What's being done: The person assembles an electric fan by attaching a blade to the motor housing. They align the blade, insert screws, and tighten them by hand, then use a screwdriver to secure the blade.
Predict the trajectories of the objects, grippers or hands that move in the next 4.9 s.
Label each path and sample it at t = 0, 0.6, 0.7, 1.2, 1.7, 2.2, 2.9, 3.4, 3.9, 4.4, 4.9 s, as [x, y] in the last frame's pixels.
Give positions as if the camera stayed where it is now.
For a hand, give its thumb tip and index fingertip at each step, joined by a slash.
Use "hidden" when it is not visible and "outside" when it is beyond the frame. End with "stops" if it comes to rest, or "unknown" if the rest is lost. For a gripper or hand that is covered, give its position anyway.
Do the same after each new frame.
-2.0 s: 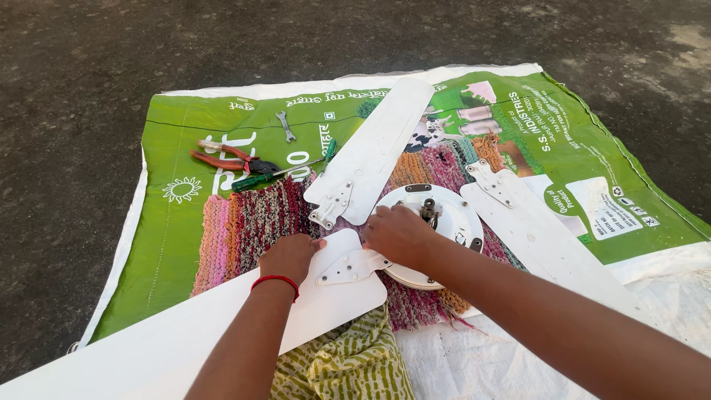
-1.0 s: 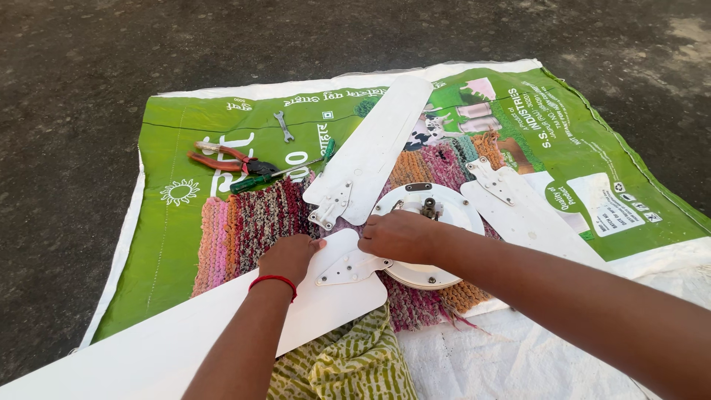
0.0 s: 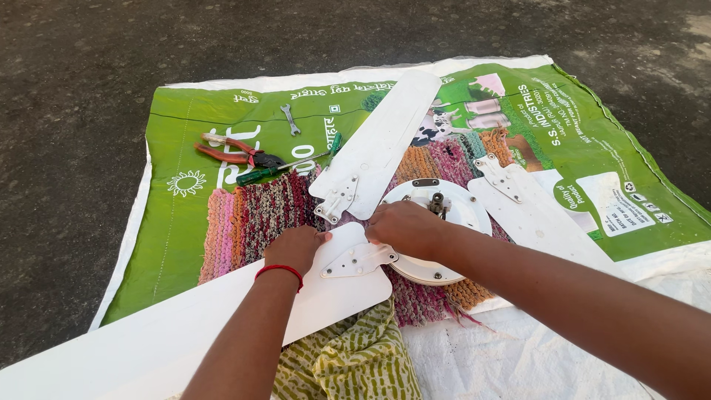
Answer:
right hand: [384, 238]/[379, 241] [385, 237]/[380, 231] [384, 237]/[379, 233] [383, 238]/[378, 235] [383, 240]/[383, 232] [384, 243]/[390, 230] [385, 237]/[378, 227] stops

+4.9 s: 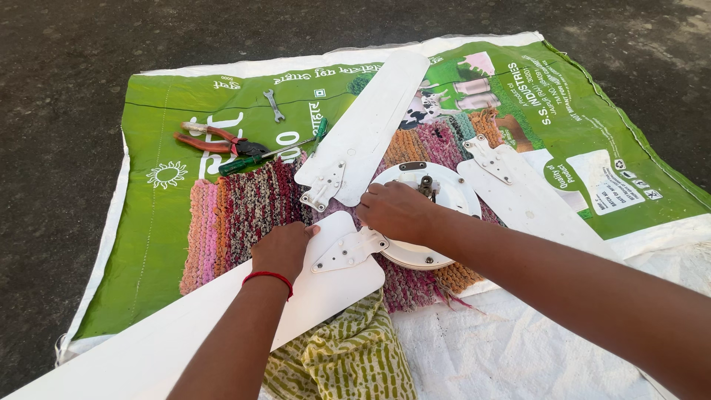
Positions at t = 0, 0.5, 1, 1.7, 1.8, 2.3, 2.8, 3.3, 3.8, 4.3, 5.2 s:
white fan blade: [192, 324] [193, 323] [197, 319] [205, 316] [204, 317] [218, 315] [227, 306] [233, 379] outside stops
small metal screw: hidden hidden hidden hidden hidden [374, 226] [387, 234] stops
left hand: [315, 229]/[300, 246] [315, 228]/[299, 245] [316, 228]/[300, 244] [316, 227]/[300, 245] [316, 227]/[300, 246] [317, 229]/[299, 248] [320, 226]/[300, 246] [365, 270]/[355, 267] [345, 377]/[340, 368] [381, 334]/[380, 326] [377, 363]/[378, 319]
right hand: [368, 226]/[371, 217] [372, 232]/[366, 216] [373, 230]/[369, 221] [375, 222]/[368, 220] [369, 220]/[369, 213] [379, 219]/[370, 216] [373, 223]/[369, 216] [409, 259]/[404, 257] [414, 340]/[402, 338] [398, 340]/[394, 337] [384, 329]/[383, 322]

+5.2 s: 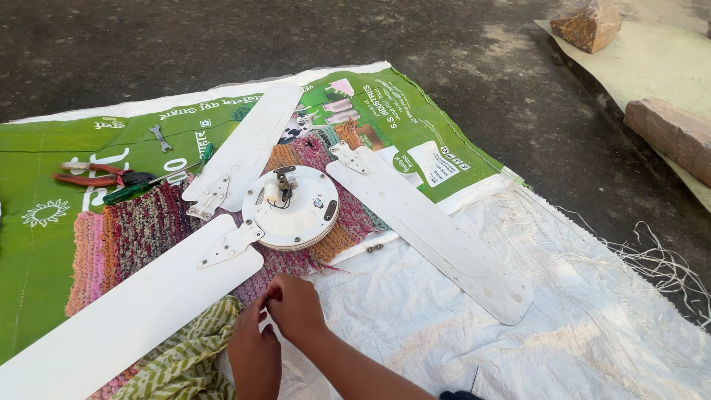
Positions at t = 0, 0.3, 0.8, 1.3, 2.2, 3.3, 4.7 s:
white fan blade: [128, 313] [128, 313] [128, 313] [171, 261] [198, 276] [187, 283] [181, 288]
small metal screw: hidden [273, 267] [273, 243] hidden hidden hidden hidden
left hand: [267, 330]/[265, 294] [272, 280]/[266, 260] [272, 248]/[269, 245] [283, 274]/[252, 225] [211, 248]/[202, 250] stops
right hand: [272, 302]/[270, 297] [277, 270]/[273, 262] [277, 239]/[272, 240] [282, 224]/[281, 224] [282, 229]/[277, 232] [276, 243]/[281, 233] [263, 246]/[281, 237]

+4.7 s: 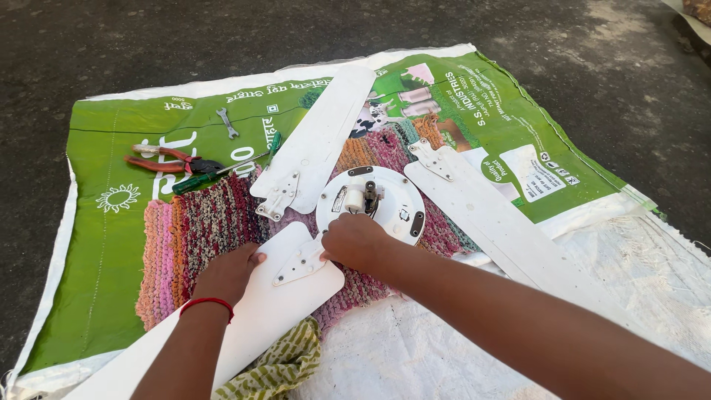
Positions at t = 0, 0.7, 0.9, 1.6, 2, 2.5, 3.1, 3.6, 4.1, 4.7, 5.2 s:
white fan blade: [239, 317] [202, 332] [198, 335] [191, 324] [212, 315] [208, 315] [211, 313] [194, 320] [211, 317] stops
left hand: [262, 254]/[258, 251] [324, 306]/[297, 260] [323, 287]/[312, 250] [316, 280]/[316, 240] stops
right hand: [322, 257]/[340, 248] [341, 243]/[339, 244] [340, 245]/[339, 246] [340, 246]/[340, 246] [334, 253]/[340, 248] [335, 248]/[335, 251] [336, 246]/[339, 243] [336, 241]/[334, 241] [342, 247]/[344, 245] [339, 243]/[337, 242] [341, 249]/[344, 239]

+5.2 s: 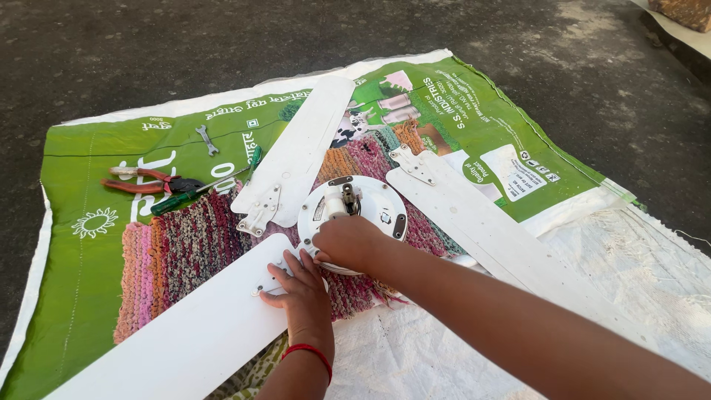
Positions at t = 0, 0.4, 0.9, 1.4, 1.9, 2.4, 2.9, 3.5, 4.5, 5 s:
white fan blade: [189, 331] [182, 332] [188, 321] [187, 313] [180, 303] [175, 297] [183, 293] [181, 305] [224, 280] [228, 277]
left hand: [299, 295]/[301, 250] [299, 292]/[302, 248] [298, 290]/[302, 247] [293, 287]/[301, 246] [295, 285]/[303, 244] [297, 284]/[303, 243] [297, 280]/[299, 245] [292, 279]/[286, 241] [309, 267]/[285, 270] [296, 257]/[289, 251]
right hand: [321, 256]/[325, 246] [315, 251]/[312, 248] [320, 250]/[313, 246] [320, 251]/[319, 249] [321, 249]/[316, 248] [318, 251]/[315, 240] [316, 248]/[317, 248] [306, 245]/[310, 243] [310, 241]/[306, 234] [313, 239]/[301, 232]

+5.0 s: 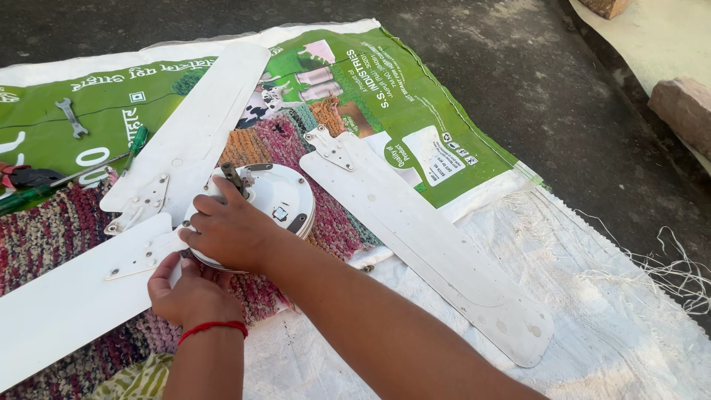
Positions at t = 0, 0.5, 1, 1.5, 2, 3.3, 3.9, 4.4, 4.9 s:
white fan blade: [83, 298] [97, 275] [97, 278] [59, 276] [59, 269] [24, 292] [38, 290] [39, 269] [48, 265]
left hand: [184, 265]/[175, 258] [187, 258]/[185, 255] [180, 266]/[163, 243] [193, 258]/[177, 235] [195, 257]/[180, 234] [192, 272]/[173, 248] [129, 288]/[26, 326] [133, 276]/[116, 257] [129, 275]/[112, 254]
right hand: [201, 245]/[185, 236] [197, 241]/[197, 237] [201, 245]/[205, 244] [208, 233]/[211, 234] [205, 245]/[216, 232] [207, 236]/[207, 237] [206, 228]/[209, 231] [205, 228]/[208, 231] [210, 226]/[214, 229]

